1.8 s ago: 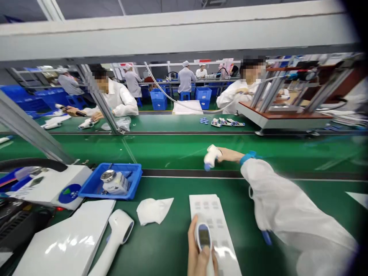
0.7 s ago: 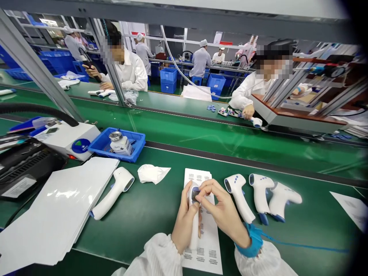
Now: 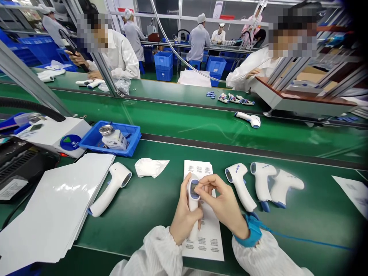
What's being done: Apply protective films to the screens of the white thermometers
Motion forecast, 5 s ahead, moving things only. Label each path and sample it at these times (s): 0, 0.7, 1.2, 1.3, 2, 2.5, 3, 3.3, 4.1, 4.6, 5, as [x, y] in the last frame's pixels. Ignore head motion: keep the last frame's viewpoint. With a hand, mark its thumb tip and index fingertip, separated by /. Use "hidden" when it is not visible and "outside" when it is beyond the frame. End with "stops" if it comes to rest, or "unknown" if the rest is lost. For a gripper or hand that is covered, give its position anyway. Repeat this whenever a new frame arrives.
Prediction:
left hand: [204, 212]/[190, 174] [205, 209]/[189, 173] [205, 200]/[188, 175] [202, 195]/[189, 176] [197, 192]/[189, 175] [198, 193]/[190, 176] [197, 194]/[189, 177] [197, 192]/[189, 177] [198, 192]/[189, 177] [199, 192]/[190, 176] [195, 180]/[195, 175]
right hand: [197, 188]/[199, 186] [198, 187]/[200, 184] [198, 187]/[200, 184] [198, 187]/[200, 184] [197, 183]/[200, 175] [199, 183]/[200, 180] [202, 179]/[203, 178] [202, 182]/[203, 186] [201, 183]/[202, 183] [200, 184]/[202, 182] [200, 178]/[199, 183]

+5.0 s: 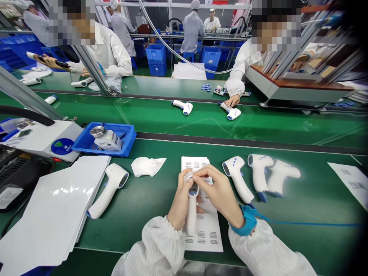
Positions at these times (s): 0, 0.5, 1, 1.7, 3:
white infrared thermometer: [192, 202] [189, 178] [184, 177] [182, 178] [186, 161]
left hand: [192, 177]/[192, 171] [191, 180]/[187, 164] [187, 182]/[180, 164] [186, 182]/[179, 163] [194, 156]/[179, 130]
right hand: [196, 175]/[195, 179] [203, 183]/[205, 189] [200, 189]/[205, 180] [197, 194]/[200, 184] [189, 157]/[183, 150]

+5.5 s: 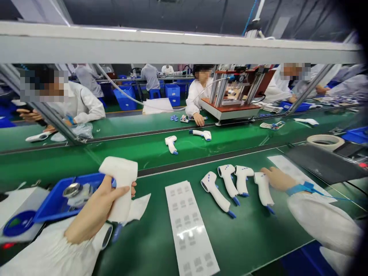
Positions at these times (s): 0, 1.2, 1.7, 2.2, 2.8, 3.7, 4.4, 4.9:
white infrared thermometer: [121, 188] hidden hidden hidden [181, 228] [182, 226] stops
right hand: [274, 174]/[265, 172] [205, 213]/[201, 209] [208, 209]/[204, 209] [201, 217]/[199, 215] [195, 211]/[194, 215] [182, 207]/[182, 210] stops

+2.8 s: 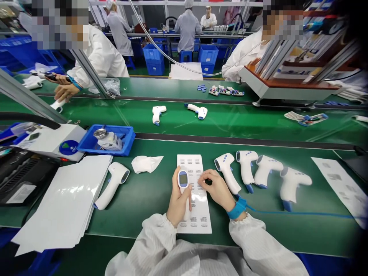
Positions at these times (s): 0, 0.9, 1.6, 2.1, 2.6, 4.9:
white infrared thermometer: [184, 189] [186, 188] [186, 187] [186, 187] [186, 186] [170, 105]
white infrared thermometer: [198, 110] [198, 110] [198, 110] [198, 110] [198, 110] [142, 109]
left hand: [191, 183]/[180, 167] [192, 188]/[183, 167] [191, 187]/[183, 167] [187, 182]/[181, 168] [187, 182]/[182, 168] [138, 104]/[140, 103]
right hand: [200, 181]/[199, 183] [189, 173]/[189, 175] [189, 172]/[188, 174] [189, 172]/[188, 174] [188, 172]/[187, 173] [209, 111]/[212, 108]

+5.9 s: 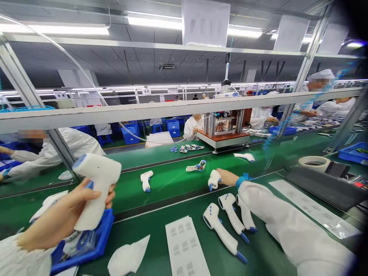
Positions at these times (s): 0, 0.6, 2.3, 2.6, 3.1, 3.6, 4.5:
white infrared thermometer: [119, 195] outside hidden outside [175, 272] [175, 268] [175, 263]
white infrared thermometer: [223, 193] [286, 266] [269, 250] stops

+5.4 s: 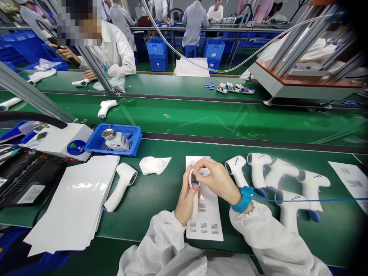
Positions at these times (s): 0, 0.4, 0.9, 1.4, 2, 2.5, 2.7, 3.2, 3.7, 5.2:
white infrared thermometer: [238, 171] [238, 171] [238, 171] [238, 171] [238, 171] [238, 171] [238, 171] [238, 171] [239, 171] [195, 192]
white infrared thermometer: [194, 187] [193, 187] [195, 187] [197, 188] [195, 188] [193, 188] [195, 185] [201, 124] [196, 118] [196, 118]
left hand: [197, 182]/[190, 167] [197, 182]/[190, 167] [201, 194]/[190, 165] [194, 179]/[190, 167] [193, 178]/[191, 167] [203, 191]/[190, 166] [206, 192]/[189, 165] [199, 179]/[194, 162] [201, 189]/[198, 173] [204, 180]/[189, 164]
right hand: [198, 172]/[196, 174] [198, 171]/[196, 174] [194, 177]/[191, 170] [201, 170]/[199, 172] [194, 181]/[196, 168] [194, 176]/[192, 168] [190, 189]/[193, 164] [199, 137]/[201, 130] [237, 180]/[244, 170] [210, 171]/[209, 172]

